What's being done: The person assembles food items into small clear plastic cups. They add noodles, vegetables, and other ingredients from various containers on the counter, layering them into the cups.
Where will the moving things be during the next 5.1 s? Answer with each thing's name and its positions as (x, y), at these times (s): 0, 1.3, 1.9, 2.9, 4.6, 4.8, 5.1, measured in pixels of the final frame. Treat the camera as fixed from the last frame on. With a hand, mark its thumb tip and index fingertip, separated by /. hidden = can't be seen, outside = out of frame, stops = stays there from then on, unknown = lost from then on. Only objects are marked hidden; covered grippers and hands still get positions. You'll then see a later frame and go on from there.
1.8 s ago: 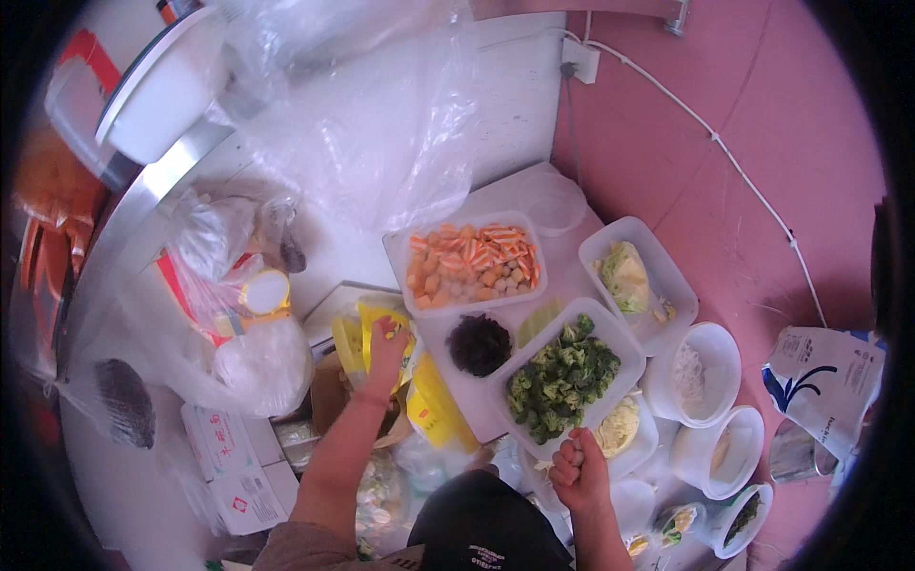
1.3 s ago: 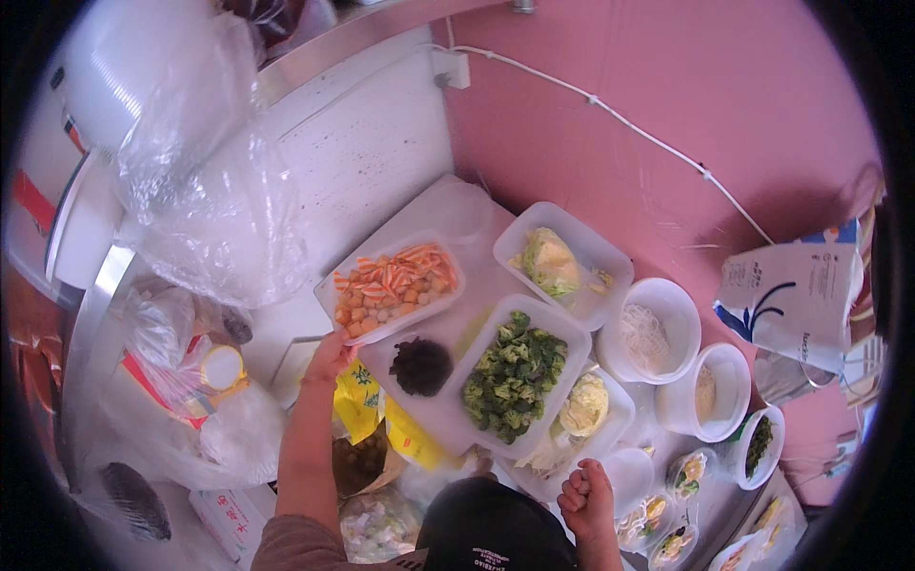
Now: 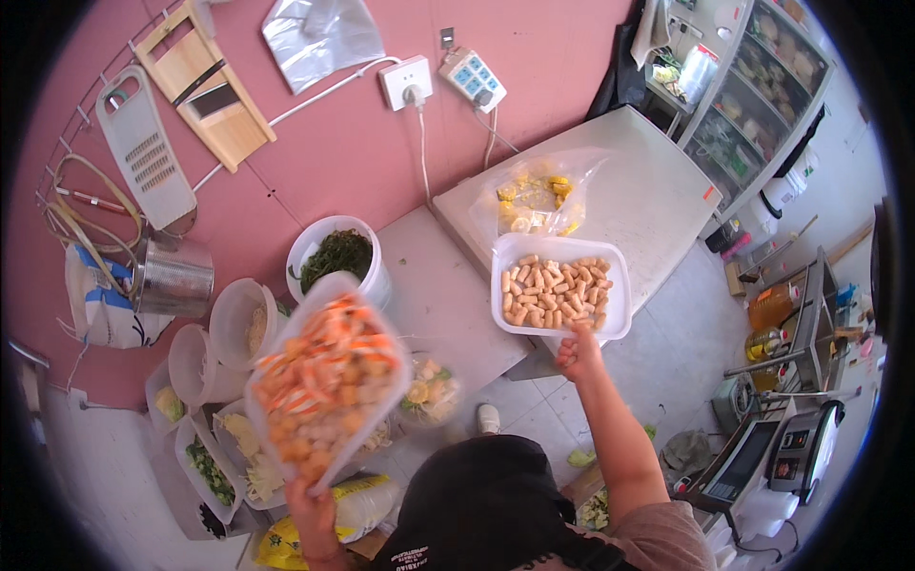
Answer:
plastic tray of crab sticks and fish balls: (326, 383) (560, 294) stops
white tray of small sausages: (559, 288) (622, 218) stops
handful of striped crab sticks: hidden hidden hidden hidden (583, 262) (577, 269) (382, 338)
left hand: (300, 478)/(298, 464) (483, 357)/(482, 344) (459, 445)/(455, 429) (364, 493)/(356, 478) (346, 480)/(343, 486) stops
right hand: (574, 324)/(570, 339) (610, 232)/(606, 229) (576, 298)/(568, 297) (410, 447)/(409, 445) (582, 257)/(585, 249) (582, 254)/(572, 256) (381, 319)/(380, 323)

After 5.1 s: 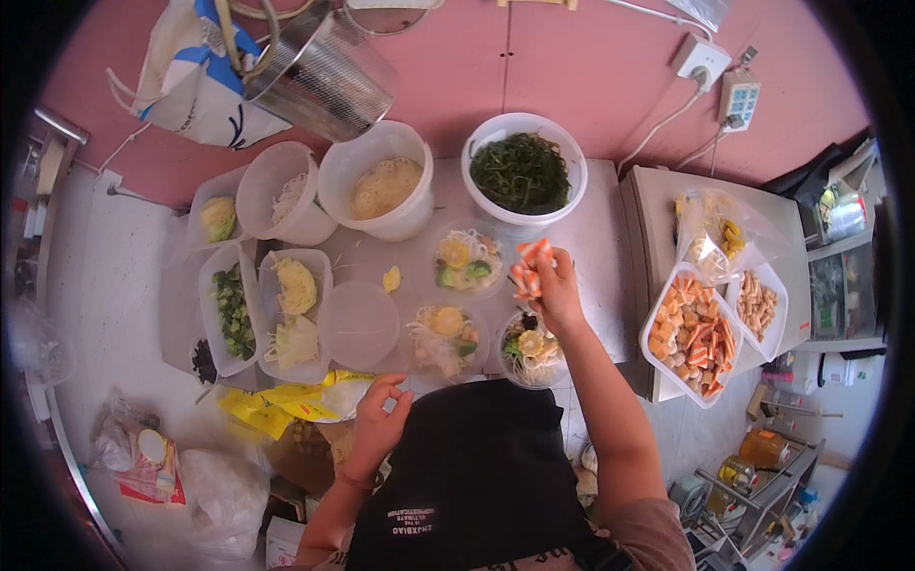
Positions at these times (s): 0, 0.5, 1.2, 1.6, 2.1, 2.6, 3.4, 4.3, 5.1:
handful of striped crab sticks: (530, 271) (484, 288) hidden hidden hidden hidden hidden hidden hidden
left hand: (408, 395)/(399, 399) (402, 407)/(394, 412) (466, 308)/(466, 290) (475, 270)/(486, 257) (521, 350)/(525, 337) (459, 355)/(463, 346) (413, 382)/(414, 374) (403, 389)/(401, 380) (300, 299)/(289, 281)
right hand: (544, 252)/(536, 255) (483, 302)/(484, 296) (652, 334)/(649, 325) (694, 333)/(700, 321) (657, 320)/(674, 300) (658, 331)/(672, 306) (517, 292)/(520, 278) (673, 307)/(676, 296) (523, 324)/(520, 315)

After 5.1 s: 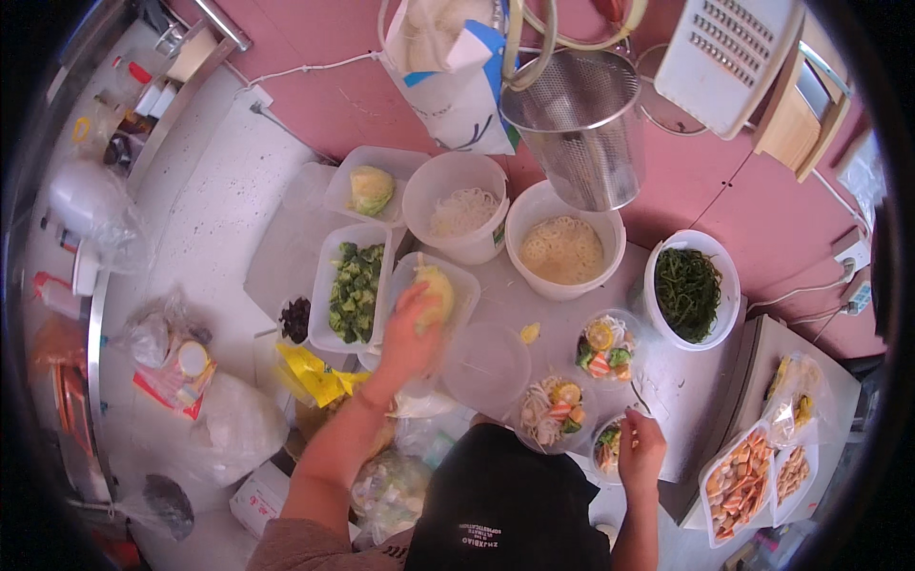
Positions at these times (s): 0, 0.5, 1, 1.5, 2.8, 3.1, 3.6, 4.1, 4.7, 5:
pale cabbage wedge: (435, 293) (435, 293) (435, 293) (431, 297) (492, 361) (491, 364) (483, 364) (474, 335) (438, 331) (466, 340)
left hand: (441, 319)/(439, 299) (423, 190)/(427, 180) (340, 191)/(340, 181) (430, 324)/(438, 308) (459, 360)/(461, 322) (452, 359)/(467, 326) (468, 364)/(480, 330) (457, 332)/(466, 327) (430, 325)/(441, 319) (455, 337)/(466, 330)
right hand: (629, 424)/(631, 415) (568, 482)/(574, 475) (571, 453)/(575, 444) (544, 440)/(548, 431) (500, 386)/(530, 378) (516, 385)/(532, 377) (489, 372)/(516, 354) (517, 371)/(540, 351) (511, 384)/(527, 360) (538, 384)/(555, 370)

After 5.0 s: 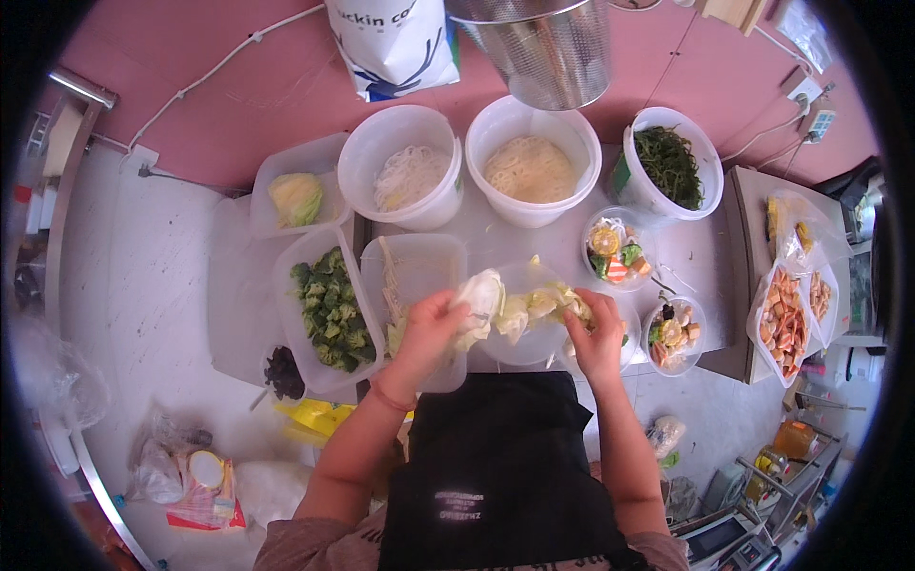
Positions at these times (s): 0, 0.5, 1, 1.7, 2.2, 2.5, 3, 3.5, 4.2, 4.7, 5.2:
pale cabbage wedge: (479, 304) (552, 308) (504, 302) (490, 309) (523, 313) (533, 320) (537, 381) (589, 372) (541, 307) (491, 282) (527, 312)
left hand: (464, 307)/(470, 294) (498, 322)/(485, 277) (518, 325)/(474, 275) (477, 336)/(475, 272) (496, 309)/(491, 277) (483, 303)/(480, 280) (511, 330)/(522, 316) (511, 323)/(509, 288) (527, 343)/(514, 301) (497, 310)/(505, 290) (523, 326)/(516, 285)
right hand: (570, 316)/(581, 294) (581, 336)/(607, 318) (524, 357)/(552, 326) (628, 273)/(648, 237) (524, 338)/(555, 292) (562, 323)/(567, 298) (530, 354)/(528, 327) (622, 342)/(604, 328) (531, 336)/(571, 299) (548, 324)/(560, 297) (534, 347)/(552, 302)

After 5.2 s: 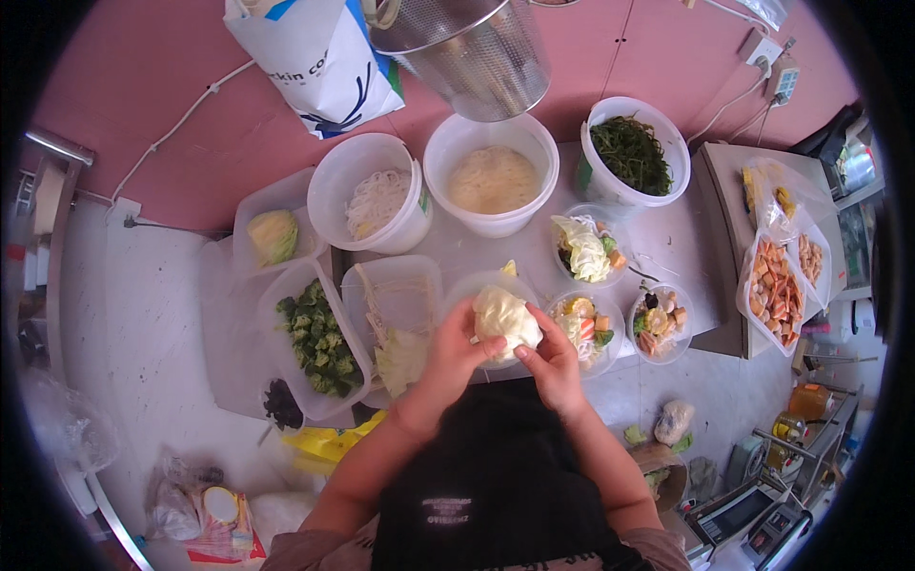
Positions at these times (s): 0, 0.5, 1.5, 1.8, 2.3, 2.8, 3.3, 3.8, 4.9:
pale cabbage wedge: (505, 321) (481, 320) (480, 321) (483, 319) (487, 330) (498, 347) (649, 298) (597, 318) (507, 327)
torn cabbage leaves: hidden hidden hidden hidden hidden hidden (531, 324) (590, 342) (590, 342)
left hand: (498, 336)/(488, 297) (482, 327)/(450, 291) (460, 342)/(451, 307) (472, 354)/(455, 318) (482, 359)/(455, 307) (481, 375)/(486, 362) (520, 349)/(507, 319) (592, 338)/(583, 288) (491, 357)/(478, 329)
right hand: (514, 355)/(527, 308) (518, 338)/(528, 330) (485, 350)/(501, 307) (483, 353)/(498, 305) (507, 344)/(510, 327) (524, 342)/(519, 335) (676, 308)/(664, 295) (618, 335)/(624, 314) (511, 349)/(525, 321)

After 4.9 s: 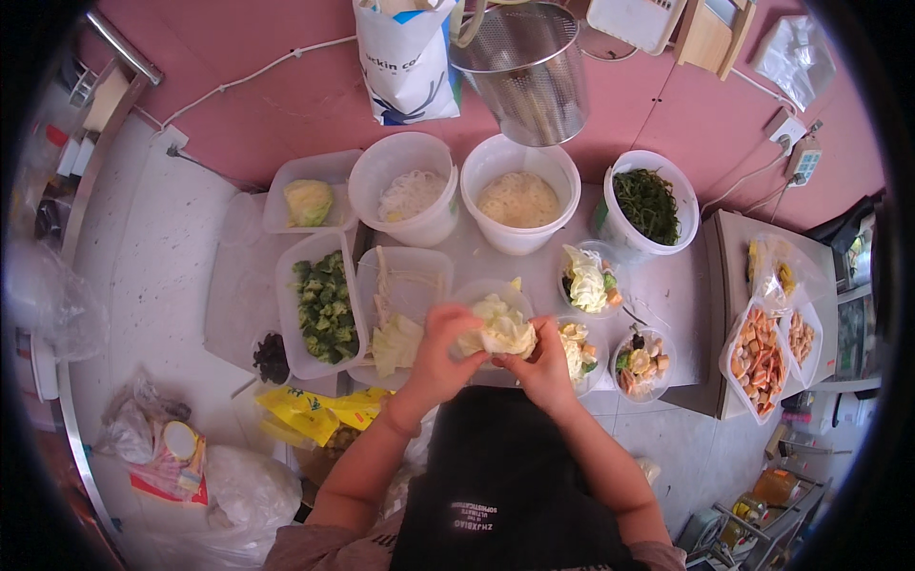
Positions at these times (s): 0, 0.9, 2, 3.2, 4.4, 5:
pale cabbage wedge: (502, 330) (507, 332) (526, 310) (556, 340) (650, 360) (650, 360)
round clear plastic bowl: (489, 323) (489, 323) (489, 323) (489, 323) (489, 323) (510, 375)
left hand: (481, 354)/(477, 322) (489, 347)/(490, 321) (448, 312)/(442, 305) (442, 330)/(456, 331) (469, 365)/(467, 352) (398, 333)/(401, 320)
right hand: (501, 352)/(520, 329) (505, 354)/(523, 299) (545, 302)/(526, 292) (585, 334)/(581, 321) (517, 373)/(513, 367) (506, 415)/(509, 392)

